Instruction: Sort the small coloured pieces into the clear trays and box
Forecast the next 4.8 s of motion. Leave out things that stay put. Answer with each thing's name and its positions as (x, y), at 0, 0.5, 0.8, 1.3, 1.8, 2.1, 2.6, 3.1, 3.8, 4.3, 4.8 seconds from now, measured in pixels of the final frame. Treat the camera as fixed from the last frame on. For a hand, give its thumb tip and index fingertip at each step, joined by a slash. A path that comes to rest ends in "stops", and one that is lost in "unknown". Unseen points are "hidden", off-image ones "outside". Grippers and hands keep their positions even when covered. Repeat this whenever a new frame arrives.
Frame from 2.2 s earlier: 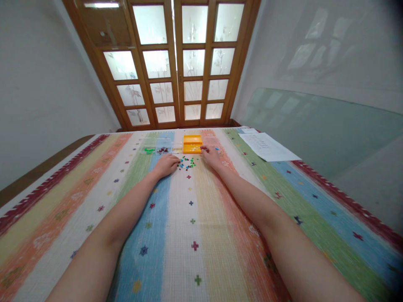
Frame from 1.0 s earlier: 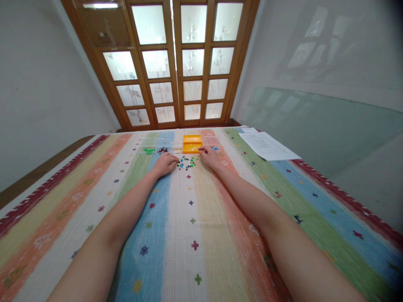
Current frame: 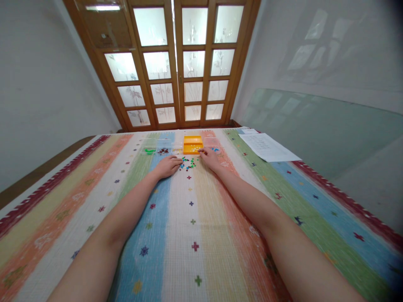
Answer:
left hand: (180, 166)/(185, 164) (169, 152)/(173, 151) (159, 148)/(161, 145) (173, 159)/(177, 157) (177, 162)/(181, 162) (177, 163)/(181, 163) (170, 156)/(174, 154) (172, 159)/(175, 156) (180, 166)/(182, 168) (181, 166)/(182, 168) (183, 166)/(187, 166)
right hand: (201, 154)/(198, 152) (201, 154)/(198, 152) (201, 154)/(197, 152) (195, 158)/(192, 158) (194, 160)/(191, 161) (194, 159)/(191, 160) (199, 156)/(196, 156) (200, 158)/(198, 159) (201, 158)/(198, 158) (200, 158)/(196, 158) (196, 160)/(192, 160)

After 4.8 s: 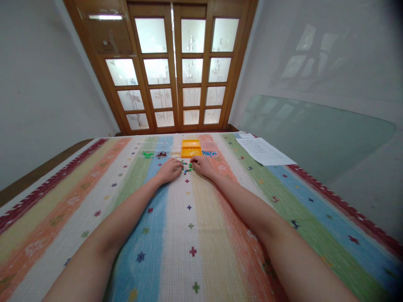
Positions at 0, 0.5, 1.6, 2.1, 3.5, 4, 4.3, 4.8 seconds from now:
right hand: (194, 164)/(190, 164) (194, 166)/(192, 167) (192, 168)/(189, 169) (189, 169)/(187, 170) (196, 162)/(193, 162) (201, 155)/(199, 155) (201, 155)/(199, 150) (201, 156)/(198, 154)

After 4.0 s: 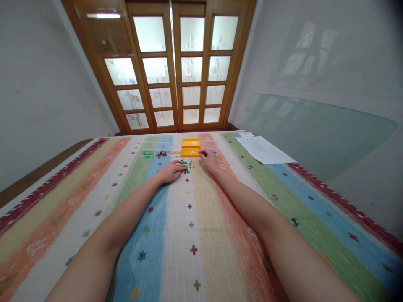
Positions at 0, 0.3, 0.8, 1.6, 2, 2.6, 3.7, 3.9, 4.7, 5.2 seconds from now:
left hand: (181, 172)/(190, 171) (182, 171)/(190, 170) (176, 165)/(183, 161) (157, 157)/(159, 154) (175, 168)/(178, 169) (176, 167)/(176, 168) (178, 169)/(178, 170) (178, 168)/(178, 169) (179, 168)/(180, 168) (172, 165)/(175, 166)
right hand: (201, 155)/(199, 154) (202, 154)/(199, 149) (201, 155)/(198, 153) (200, 156)/(196, 156) (199, 156)/(196, 157) (188, 167)/(185, 166) (188, 169)/(184, 169) (187, 170)/(183, 170) (187, 169)/(184, 171) (184, 172)/(179, 171)

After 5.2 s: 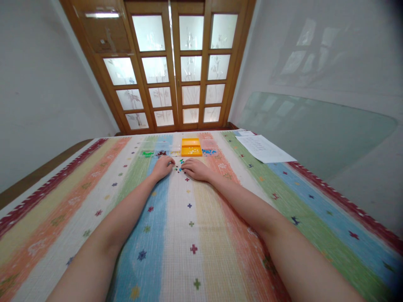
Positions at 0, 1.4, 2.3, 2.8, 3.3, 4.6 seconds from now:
small dark red piece: (172, 163) (172, 163) (159, 154) hidden hidden hidden
left hand: (172, 165)/(175, 166) (174, 166)/(176, 167) (160, 156)/(162, 154) (149, 154)/(147, 148) (154, 154)/(152, 148) (170, 162)/(172, 161)
right hand: (184, 171)/(179, 171) (203, 151)/(200, 151) (206, 153)/(204, 152) (204, 154)/(202, 153) (198, 158)/(196, 157) (190, 172)/(190, 172)

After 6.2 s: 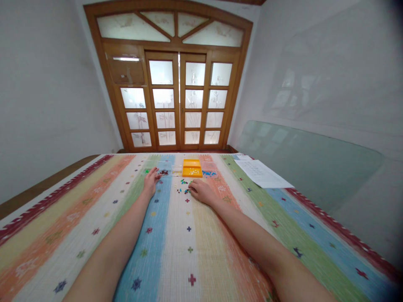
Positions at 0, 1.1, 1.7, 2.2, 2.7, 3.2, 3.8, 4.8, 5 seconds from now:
left hand: (158, 173)/(157, 168) (145, 172)/(148, 168) (157, 171)/(162, 169) (160, 170)/(166, 169) (166, 172)/(175, 172) (176, 176)/(181, 175) (187, 191)/(190, 187) stops
right hand: (191, 190)/(189, 190) (189, 193)/(187, 194) (190, 190)/(189, 190) (209, 173)/(206, 172) (214, 172)/(213, 168) (213, 172)/(211, 169) (196, 184)/(194, 185) stops

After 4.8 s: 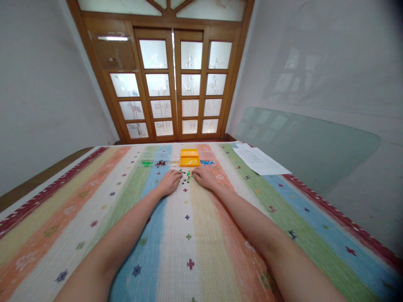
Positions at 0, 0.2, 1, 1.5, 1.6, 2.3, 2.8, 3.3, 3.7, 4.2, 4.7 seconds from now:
small green piece: hidden hidden (180, 172) (176, 176) (176, 176) (167, 168) (164, 167) (156, 166) (151, 164) hidden hidden
left hand: (182, 179)/(186, 178) (183, 180)/(187, 178) (178, 179)/(183, 178) (177, 178)/(178, 180) (177, 178)/(178, 179) (169, 168)/(169, 167) (167, 167)/(168, 163) (158, 163)/(159, 163) (152, 165)/(151, 161) (148, 162)/(149, 160) (147, 162)/(148, 160)
right hand: (194, 175)/(191, 175) (194, 175)/(191, 175) (192, 179)/(190, 180) (192, 179)/(190, 180) (192, 179)/(190, 180) (192, 180)/(189, 179) (194, 177)/(190, 177) (194, 176)/(191, 175) (182, 189)/(176, 184) (183, 187)/(178, 186) (184, 185)/(178, 184)

